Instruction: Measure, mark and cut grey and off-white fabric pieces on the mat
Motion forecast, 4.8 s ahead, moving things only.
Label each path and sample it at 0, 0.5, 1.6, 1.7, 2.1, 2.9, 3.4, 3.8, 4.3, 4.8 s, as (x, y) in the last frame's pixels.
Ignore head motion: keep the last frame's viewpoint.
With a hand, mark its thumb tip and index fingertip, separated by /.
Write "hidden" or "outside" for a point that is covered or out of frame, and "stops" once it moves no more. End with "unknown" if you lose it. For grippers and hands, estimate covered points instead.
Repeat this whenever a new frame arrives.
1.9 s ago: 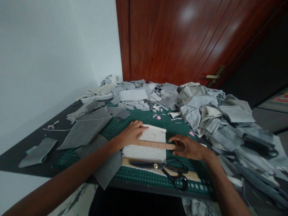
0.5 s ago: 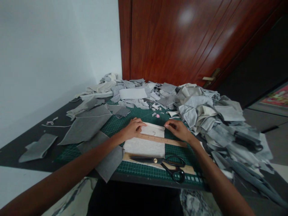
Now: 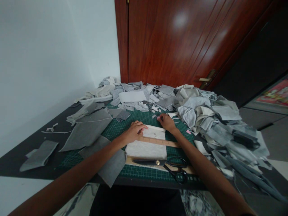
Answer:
pink tailor's chalk: (159, 118) (157, 119) (149, 131) (158, 132) (173, 133) (147, 131) (148, 129) (148, 130) (146, 132) (134, 133)
left hand: (141, 132)/(147, 130) (142, 132)/(148, 130) (137, 133)/(146, 126) (137, 133)/(146, 127) (138, 133)/(146, 127) (138, 132)/(146, 130) (140, 132)/(145, 132) (137, 138)/(144, 129) (137, 137)/(141, 124) (137, 138)/(140, 121)
right hand: (158, 117)/(159, 119) (156, 118)/(157, 120) (151, 135)/(149, 136) (158, 134)/(156, 136) (173, 134)/(171, 135) (146, 133)/(147, 136) (146, 130)/(146, 133) (147, 130)/(147, 134) (145, 133)/(143, 134) (136, 133)/(136, 136)

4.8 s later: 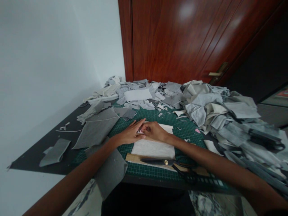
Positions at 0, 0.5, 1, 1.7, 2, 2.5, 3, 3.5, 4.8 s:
pink tailor's chalk: (141, 131) (139, 133) (140, 132) (146, 132) (154, 134) (174, 137) (166, 131) (138, 133) (189, 140)
left hand: (144, 136)/(146, 119) (144, 137)/(146, 118) (145, 137)/(146, 119) (146, 137)/(149, 125) (146, 137)/(150, 129) (145, 136)/(149, 128) (145, 136)/(149, 127) (144, 138)/(145, 118) (145, 136)/(148, 122)
right hand: (143, 131)/(143, 134) (140, 133)/(141, 135) (141, 133)/(140, 134) (145, 135)/(146, 135) (153, 135)/(154, 137) (170, 139)/(174, 141) (164, 132)/(166, 134) (140, 134)/(143, 136) (187, 137)/(187, 138)

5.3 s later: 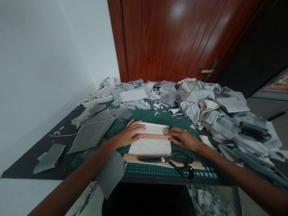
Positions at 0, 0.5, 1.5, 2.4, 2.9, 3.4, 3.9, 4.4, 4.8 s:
orange-brown ruler: (158, 137) (155, 126) (156, 116) stops
pink tailor's chalk: (185, 129) (186, 121) stops
off-white rectangular fabric piece: (151, 142) (151, 139) (151, 135) stops
left hand: (143, 136)/(146, 130) (140, 127)/(143, 126) (141, 117)/(143, 116) (142, 117)/(148, 116) (142, 118)/(149, 116) (143, 114)/(145, 115) stops
right hand: (169, 140)/(165, 138) (165, 128)/(165, 128) (163, 117)/(163, 119) (163, 117)/(162, 117) stops

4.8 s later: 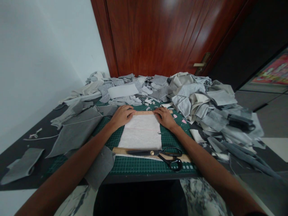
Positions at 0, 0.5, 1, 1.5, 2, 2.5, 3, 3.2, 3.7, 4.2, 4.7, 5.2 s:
bunch of off-white and grey fabric scraps: (187, 96) (187, 96) (187, 96) (187, 96) (187, 96) (187, 96) (187, 96) (187, 96) (187, 96) (180, 89) (138, 96) (143, 96)
left hand: (132, 113)/(135, 112) (136, 116)/(140, 118) (134, 117)/(137, 116) (133, 113)/(135, 115) (131, 113)/(136, 114) (131, 113)/(136, 113) (136, 116)/(140, 112) (137, 117)/(140, 112) (138, 117)/(140, 112) (138, 118)/(139, 113) (137, 118)/(138, 115) (135, 114)/(139, 112)
right hand: (156, 114)/(152, 113) (155, 114)/(153, 112) (157, 117)/(156, 115) (157, 114)/(156, 114) (157, 113)/(156, 113) (157, 113)/(156, 112) (153, 117)/(148, 111) (152, 118)/(148, 111) (178, 99)/(197, 84) (180, 86)/(187, 77) (136, 99)/(141, 92) (157, 100)/(157, 92)

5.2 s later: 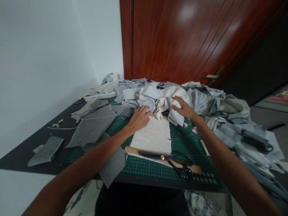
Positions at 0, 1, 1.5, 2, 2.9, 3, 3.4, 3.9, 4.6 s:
black tailor's scissors: (168, 158) (168, 158) (168, 158) (168, 158) (168, 158) (168, 158) (175, 162) (195, 143) (191, 136)
left hand: (147, 117)/(151, 115) (140, 112)/(144, 108) (139, 111)/(143, 107) (140, 112)/(146, 109) (140, 148)/(141, 152) (140, 149)/(142, 152) (140, 149)/(143, 152) (142, 151)/(145, 153) (142, 157)/(147, 154)

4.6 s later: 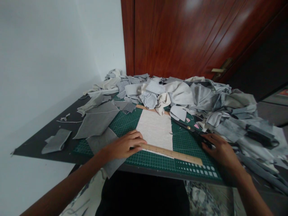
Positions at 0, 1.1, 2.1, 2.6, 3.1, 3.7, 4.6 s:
bunch of grey fabric scraps: (237, 130) (241, 131) hidden (234, 35) (156, 154) (157, 153) (161, 159)
left hand: (143, 149)/(148, 146) (141, 148)/(148, 146) (142, 149)/(148, 147) (141, 149)/(148, 147) (134, 147)/(137, 148) (158, 134)/(160, 129) (162, 140)/(167, 139)
right hand: (203, 142)/(200, 137) (217, 128)/(234, 123) unknown

